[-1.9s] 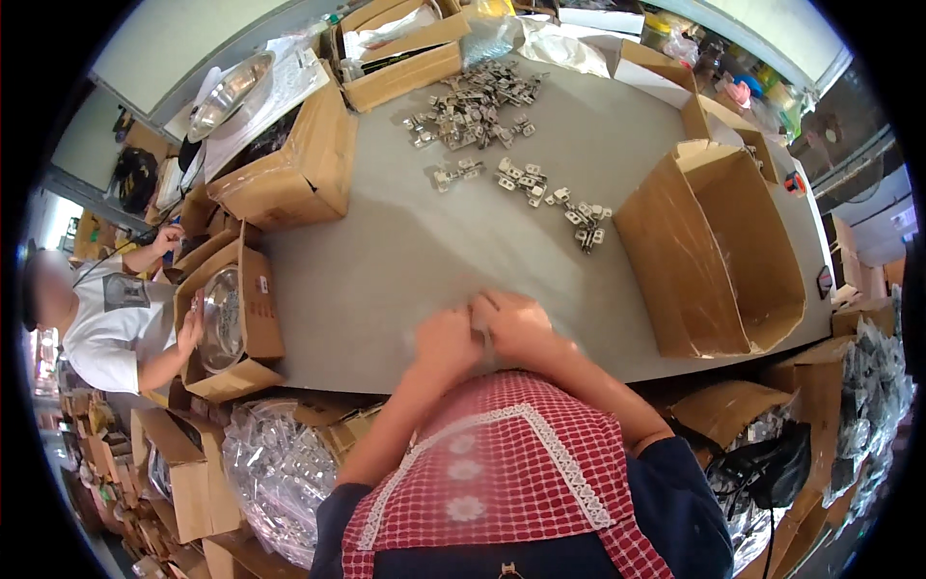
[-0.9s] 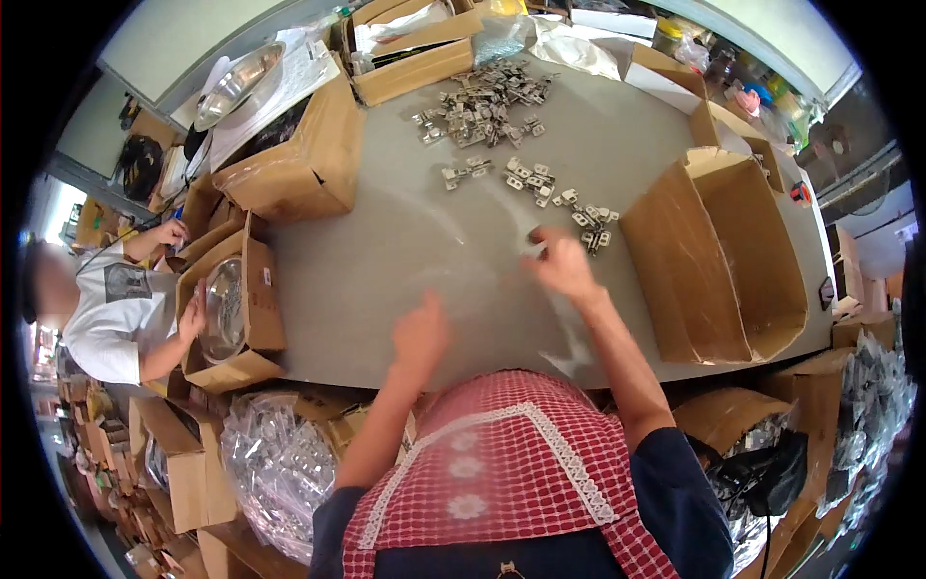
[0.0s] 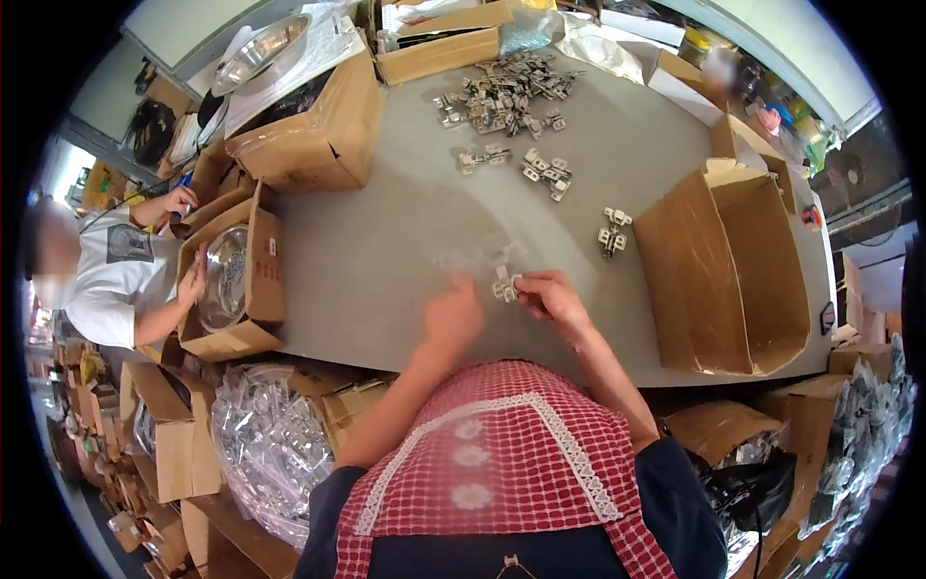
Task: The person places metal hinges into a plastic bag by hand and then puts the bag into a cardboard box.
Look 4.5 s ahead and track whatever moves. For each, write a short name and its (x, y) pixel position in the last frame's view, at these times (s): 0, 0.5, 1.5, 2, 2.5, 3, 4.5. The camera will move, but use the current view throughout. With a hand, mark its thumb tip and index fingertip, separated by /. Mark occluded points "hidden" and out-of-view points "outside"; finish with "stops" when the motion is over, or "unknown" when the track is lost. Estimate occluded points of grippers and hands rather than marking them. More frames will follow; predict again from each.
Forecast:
clear plastic bag: (475, 263) (479, 250) (491, 247) (493, 253) (489, 252) (485, 251) (439, 175)
metal hinge: (505, 284) (499, 295) (497, 239) (495, 242) (493, 242) (496, 241) (430, 186)
metal hinge: (613, 232) (613, 232) (620, 221) (572, 268) (567, 259) (525, 293) hidden
left hand: (474, 295)/(464, 289) (483, 295)/(473, 286) (490, 297)/(481, 292) (484, 295)/(474, 291) (478, 294)/(467, 293) (494, 304)/(484, 299) (406, 169)/(396, 168)
right hand: (521, 285)/(520, 298) (510, 290)/(510, 301) (607, 238)/(623, 240) (603, 257)/(612, 245) (565, 279)/(569, 283) (542, 306)/(541, 307) (483, 159)/(478, 158)

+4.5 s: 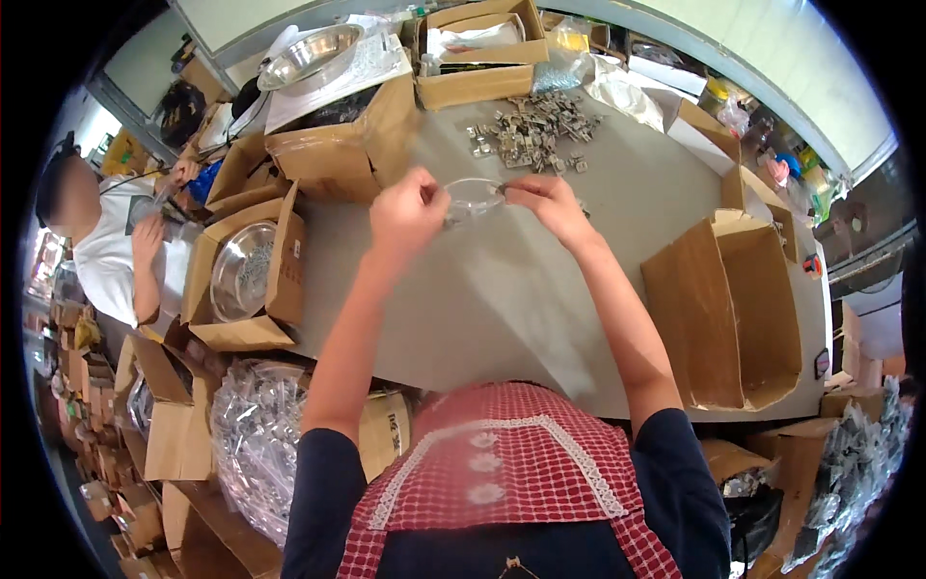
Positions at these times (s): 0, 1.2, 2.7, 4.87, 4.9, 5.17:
clear plastic bag: (472, 203) (478, 281) (475, 282) (488, 293) (487, 292) (483, 300)
metal hinge: (466, 213) (470, 252) (462, 251) hidden hidden hidden
metal hinge: hidden (564, 255) (511, 337) hidden hidden hidden
left hand: (443, 193)/(433, 191) (475, 335)/(467, 331) (476, 335)/(469, 332) (487, 329)/(488, 337) (485, 328)/(487, 336) (475, 336)/(476, 345)
right hand: (514, 193)/(508, 191) (591, 271)/(590, 256) (524, 359)/(538, 357) (511, 318)/(513, 326) (514, 315)/(516, 324) (546, 315)/(549, 319)

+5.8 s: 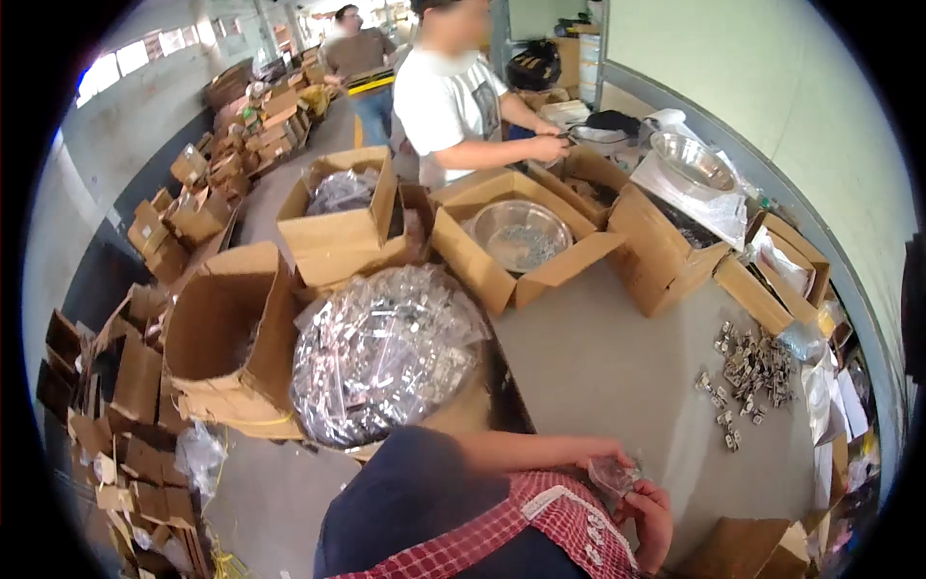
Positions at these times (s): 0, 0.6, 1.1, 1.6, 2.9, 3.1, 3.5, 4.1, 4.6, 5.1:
clear plastic bag: (615, 475) (326, 273) hidden hidden hidden hidden hidden hidden hidden hidden
clear plastic bag: hidden hidden hidden hidden outside (732, 515) (649, 449) (632, 454) (612, 445) (614, 436)
left hand: (631, 457)/(634, 469) (333, 296)/(323, 280) (445, 310)/(447, 304) (593, 455)/(616, 441) (598, 456)/(620, 438) (618, 472)/(637, 449) (645, 473)/(660, 441) (639, 456)/(651, 451) (634, 454)/(635, 452) (642, 462)/(632, 456)
right hand: (636, 496)/(633, 495) (713, 472)/(710, 463) (792, 510)/(787, 505) (752, 572)/(751, 569) outside/(758, 573) (739, 541)/(748, 539) (643, 478)/(651, 479) (652, 475)/(680, 450) (628, 488)/(631, 485) (630, 481)/(629, 482)

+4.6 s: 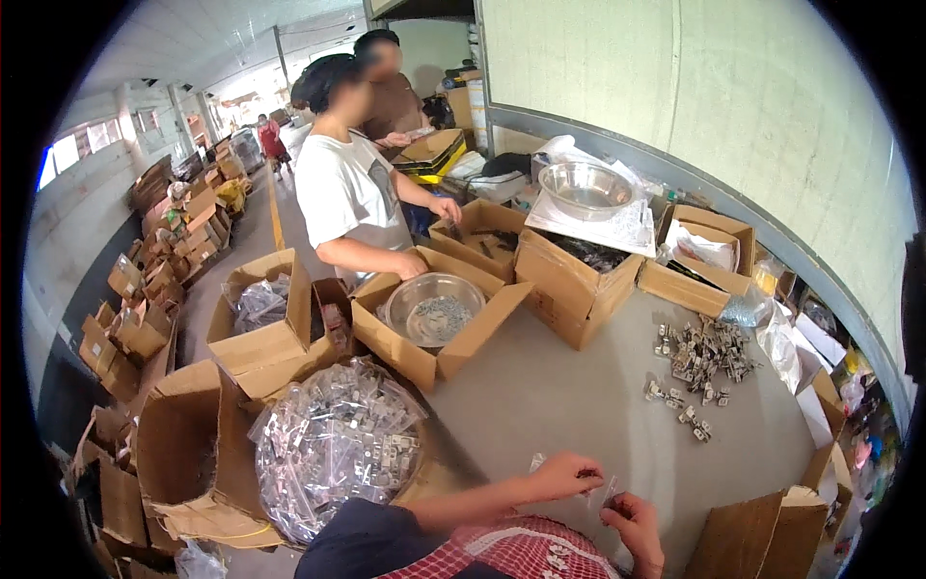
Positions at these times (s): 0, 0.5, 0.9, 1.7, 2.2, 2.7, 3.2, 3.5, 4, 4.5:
clear plastic bag: (576, 481) (574, 472) (576, 465) (574, 473) (598, 461) (587, 464) (595, 458) (598, 467) (617, 455) (589, 461)
left hand: (600, 482)/(601, 480) (609, 488)/(597, 485) (608, 497)/(596, 508) (597, 503)/(596, 500) (587, 482)/(581, 475) (587, 495)/(591, 481) (581, 492)/(599, 474) (580, 487)/(595, 467) (587, 476)/(603, 454) (568, 492)/(585, 478)
right hand: (607, 513)/(609, 510) (606, 507)/(606, 507) (604, 511)/(599, 510) (602, 507)/(598, 515) (627, 502)/(632, 494) (617, 491)/(620, 480) (607, 496)/(613, 475) (620, 494)/(633, 470) (635, 490)/(651, 471) (603, 500)/(608, 478)

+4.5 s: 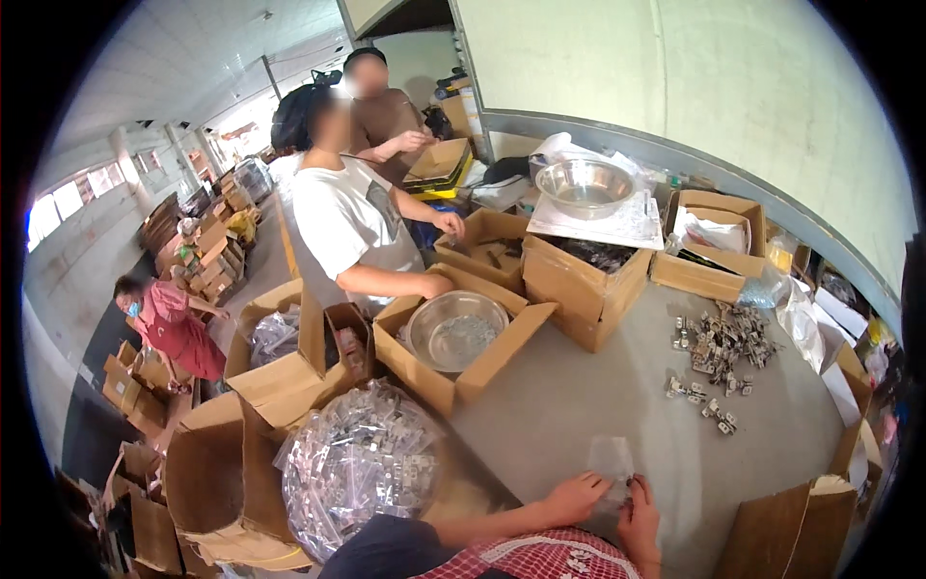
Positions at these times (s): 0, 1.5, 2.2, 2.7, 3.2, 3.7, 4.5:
clear plastic bag: (611, 466) (610, 455) (620, 451) (639, 447) (626, 451) (631, 441) (624, 441)
metal hinge: (719, 415) (711, 432) (652, 478) (653, 467) (643, 465) (646, 437) (633, 428)
metal hinge: (686, 391) (686, 391) (686, 391) (686, 391) (686, 391) (686, 391) (663, 425)
left hand: (591, 499)/(607, 483) (593, 467)/(597, 453) (601, 477)/(615, 462) (623, 488)/(625, 479) (610, 485)/(608, 481) (617, 488)/(616, 480) (602, 483)/(600, 474)
right hand: (627, 505)/(631, 482) (699, 451)/(703, 453) (647, 489)/(639, 488) (637, 488)/(634, 480) (634, 488)/(636, 497) (630, 496)/(630, 478) (675, 431)/(676, 432)

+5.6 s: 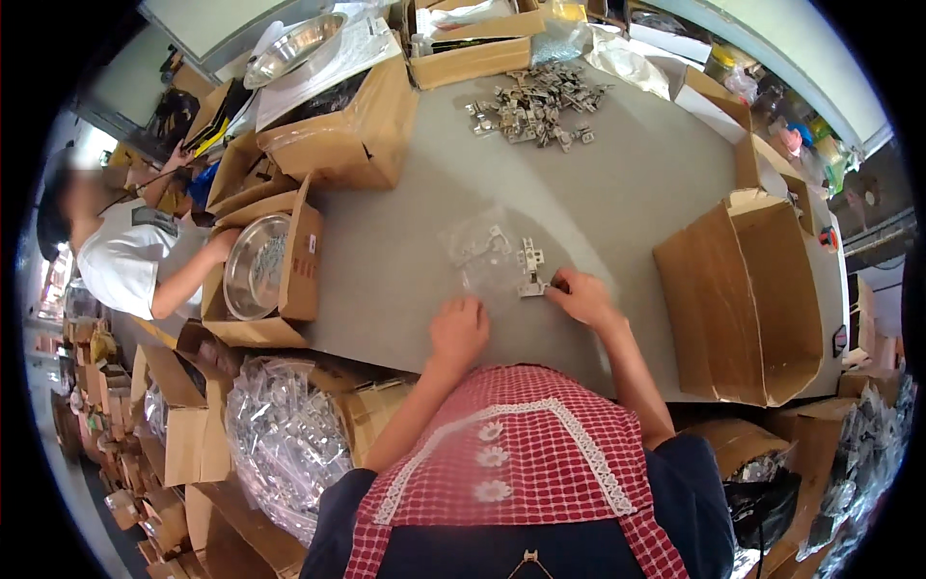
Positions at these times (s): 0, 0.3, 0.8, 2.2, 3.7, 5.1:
clear plastic bag: (485, 256) (483, 260) (495, 268) (497, 269) (496, 266) (503, 270)
metal hinge: (531, 269) (530, 271) (527, 316) (498, 269) (496, 270) hidden
metal hinge: (576, 138) (576, 138) (576, 138) (578, 135) (530, 316) hidden
left hand: (482, 310)/(477, 305) (479, 311)/(472, 310) (481, 309)/(471, 306) (502, 323)/(495, 318) (496, 319)/(487, 316) (514, 319)/(518, 326)
right hand: (552, 289)/(562, 283) (548, 294)/(556, 286) (565, 315)/(567, 315) (564, 154)/(571, 137) (549, 339)/(564, 335) (523, 317)/(520, 324)

